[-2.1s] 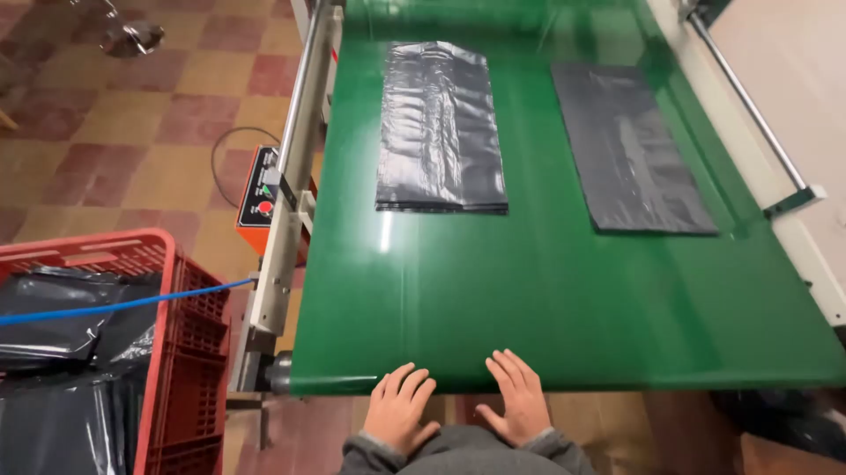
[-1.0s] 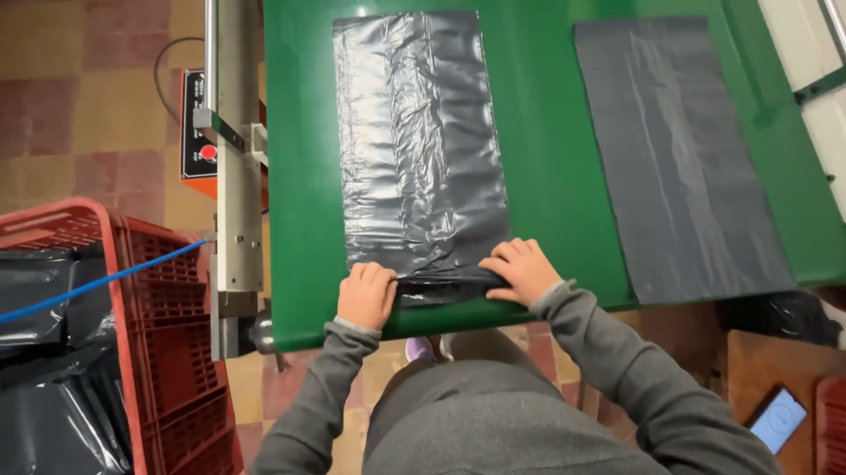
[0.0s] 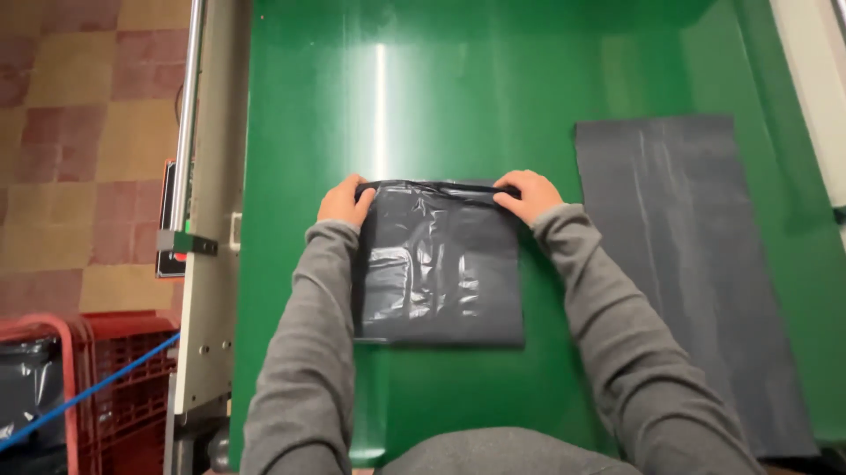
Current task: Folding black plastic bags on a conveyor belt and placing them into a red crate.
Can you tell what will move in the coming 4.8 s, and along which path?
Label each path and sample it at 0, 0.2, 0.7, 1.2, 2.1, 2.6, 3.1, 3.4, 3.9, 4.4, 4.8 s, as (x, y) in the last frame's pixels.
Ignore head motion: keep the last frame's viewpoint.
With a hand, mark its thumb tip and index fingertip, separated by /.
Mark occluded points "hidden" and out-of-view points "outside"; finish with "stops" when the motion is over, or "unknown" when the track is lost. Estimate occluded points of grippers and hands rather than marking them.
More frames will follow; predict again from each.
black plastic bag: (439, 264) (438, 266) (428, 295) (432, 315) (444, 329) (455, 341) stops
black plastic bag: (687, 277) (687, 277) (687, 277) (687, 277) (687, 277) (687, 277) (667, 274) (656, 272) (647, 304) (604, 289) (610, 289)
left hand: (373, 191)/(364, 185) (372, 193)/(361, 190) (314, 255)/(373, 251) (433, 302)/(427, 263) (401, 301)/(404, 319) (445, 327)/(417, 310) (634, 434)/(653, 417) (642, 463)/(661, 425) (626, 327)/(621, 322) (552, 222)/(532, 217) (605, 278)/(615, 270)
right hand: (497, 200)/(498, 188) (475, 197)/(482, 181) (492, 296)/(484, 290) (419, 305)/(419, 273) (465, 363)/(460, 360) (564, 442)/(588, 414) (683, 459)/(715, 418) (743, 449)/(744, 408) (799, 343)/(800, 331) (657, 204)/(660, 184) (664, 224)/(663, 202)

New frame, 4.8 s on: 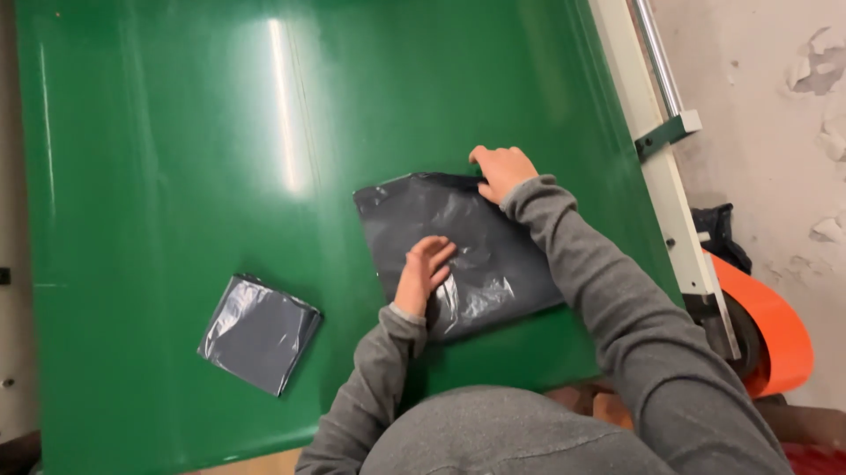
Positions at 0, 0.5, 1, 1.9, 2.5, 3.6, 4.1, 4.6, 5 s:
black plastic bag: (259, 334) (259, 334) (259, 334) (259, 334) (266, 358) outside hidden hidden hidden
black plastic bag: (463, 255) (471, 291) (501, 319) (494, 317) (302, 314) outside outside hidden hidden
left hand: (409, 249)/(437, 238) (371, 298)/(376, 276) (484, 369)/(473, 363) (417, 354)/(412, 340) (256, 323)/(227, 309) (506, 468)/(515, 454) outside outside/(450, 471) (398, 456)/(404, 428)
right hand: (480, 184)/(475, 163) (536, 319)/(528, 308) (482, 382)/(466, 365) (505, 345)/(515, 319) (291, 340)/(314, 298) outside outside outside (620, 464)/outside

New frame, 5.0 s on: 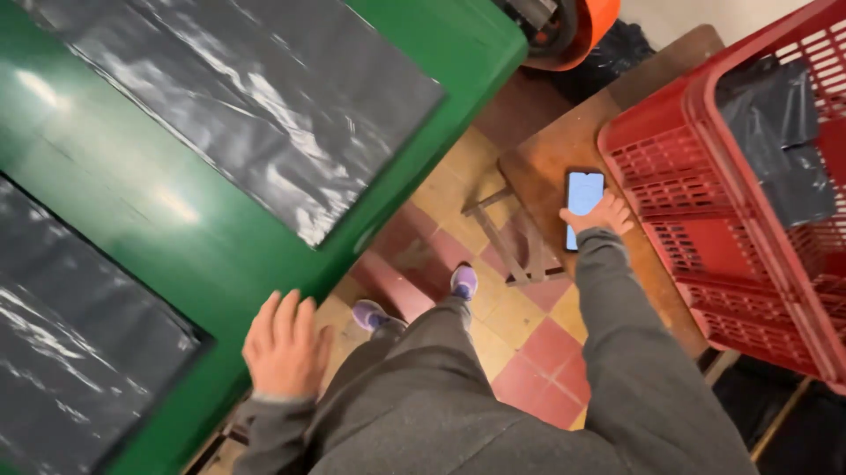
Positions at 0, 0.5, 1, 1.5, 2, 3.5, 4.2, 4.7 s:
black plastic bag: (258, 92) (258, 92) (268, 73) (243, 108) (268, 113) (303, 142) (301, 109) (301, 109)
black plastic bag: (77, 343) (77, 343) (77, 343) (77, 343) (77, 343) (77, 343) (68, 283) (69, 261)
left hand: (325, 325)/(307, 299) (367, 265)/(348, 232) (336, 226)/(334, 211) (271, 272)/(274, 248) (118, 100)/(97, 105) (309, 179)/(310, 181) (183, 269)/(117, 269) (202, 384)/(140, 382)
right hand: (560, 213)/(614, 188) (572, 222)/(606, 186) (567, 214)/(566, 201) (436, 173)/(418, 167) (214, 7)/outside (347, 194)/(317, 189) (287, 212)/(272, 176) (204, 394)/(127, 390)

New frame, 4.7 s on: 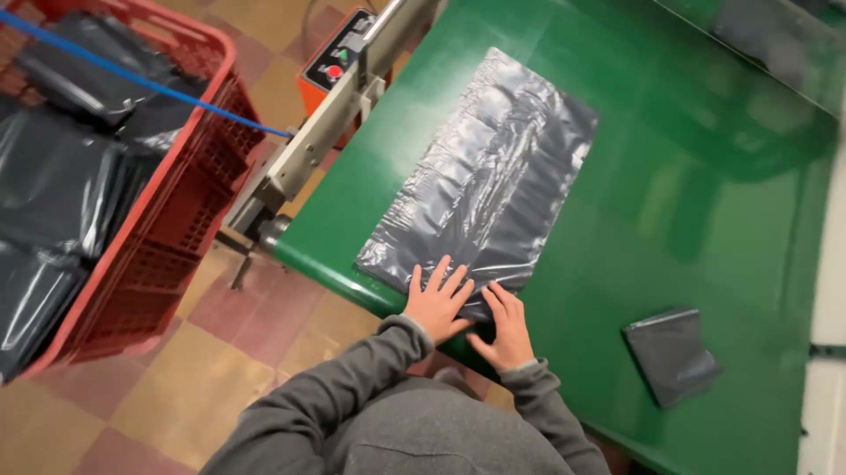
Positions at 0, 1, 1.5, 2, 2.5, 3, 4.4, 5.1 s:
black plastic bag: (671, 356) (671, 356) (671, 356) (671, 356) (671, 356) (671, 356) (760, 435) outside
black plastic bag: (482, 185) (493, 238) (496, 230) (483, 247) (482, 279) (492, 276) (624, 331) outside
left hand: (470, 327)/(468, 283) (502, 128)/(493, 126) (507, 147)/(521, 176) (468, 205)/(460, 162) (493, 270)/(486, 277) (526, 244)/(517, 228) (753, 417)/(769, 402) outside
right hand: (472, 336)/(485, 289) (589, 188)/(598, 180) (581, 173)/(587, 161) (541, 272)/(542, 262) (479, 314)/(476, 299) (523, 300)/(522, 289) (781, 450)/outside outside

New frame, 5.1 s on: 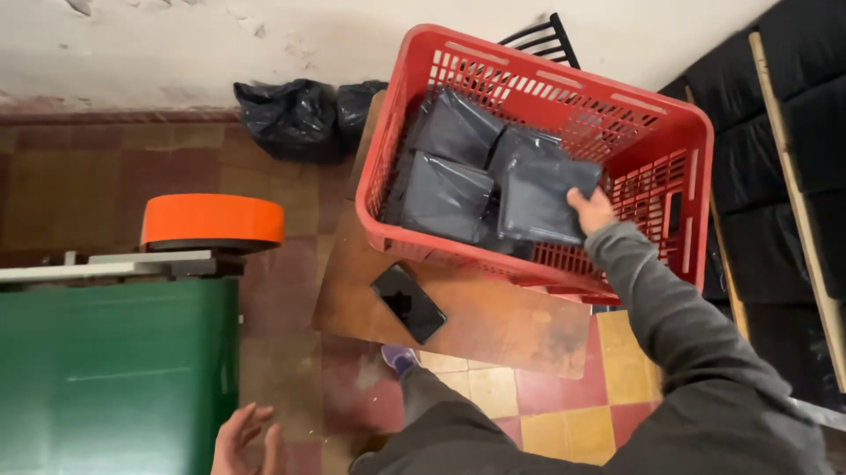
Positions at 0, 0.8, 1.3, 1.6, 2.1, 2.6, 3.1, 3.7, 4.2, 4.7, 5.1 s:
left hand: (278, 426)/(247, 408) outside outside outside outside outside outside outside outside outside outside
right hand: (570, 189)/(572, 178) (458, 172)/(469, 169) outside outside outside outside outside outside outside outside outside

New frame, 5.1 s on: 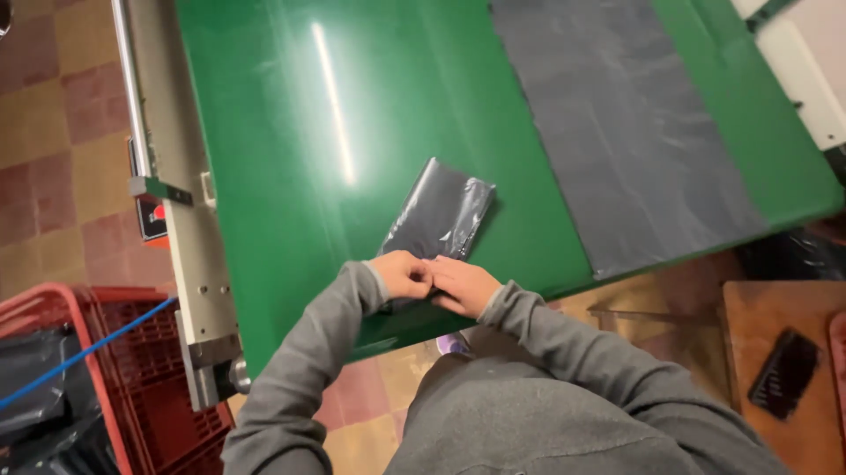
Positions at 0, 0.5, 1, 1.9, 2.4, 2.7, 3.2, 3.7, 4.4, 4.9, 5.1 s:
black plastic bag: (434, 227) (444, 213) (437, 210) (437, 210) (437, 210) (437, 210) (437, 210) (437, 210) (437, 210) (447, 214) (449, 217)
black plastic bag: (621, 129) (621, 129) (604, 117) (563, 184) (569, 184) (591, 202) (600, 196) (619, 209) (596, 187) (465, 197) (458, 209)
left hand: (421, 289)/(420, 285) (418, 207)/(394, 210) (609, 283)/(614, 239) (521, 130)/(506, 123) (597, 161)/(568, 142) (485, 192)/(521, 183) (580, 252)/(581, 235) (605, 163)/(610, 192) (568, 201)/(548, 188) (429, 188)/(405, 186) (434, 190)/(404, 177)
right hand: (438, 297)/(427, 277) (472, 220)/(460, 221) (623, 253)/(628, 222) (616, 81)/(617, 70) (608, 98)/(605, 83) (698, 171)/(692, 163) (658, 229)/(647, 202) (668, 229)/(658, 228) (598, 209)/(610, 178) (468, 217)/(487, 179) (460, 224)/(480, 185)

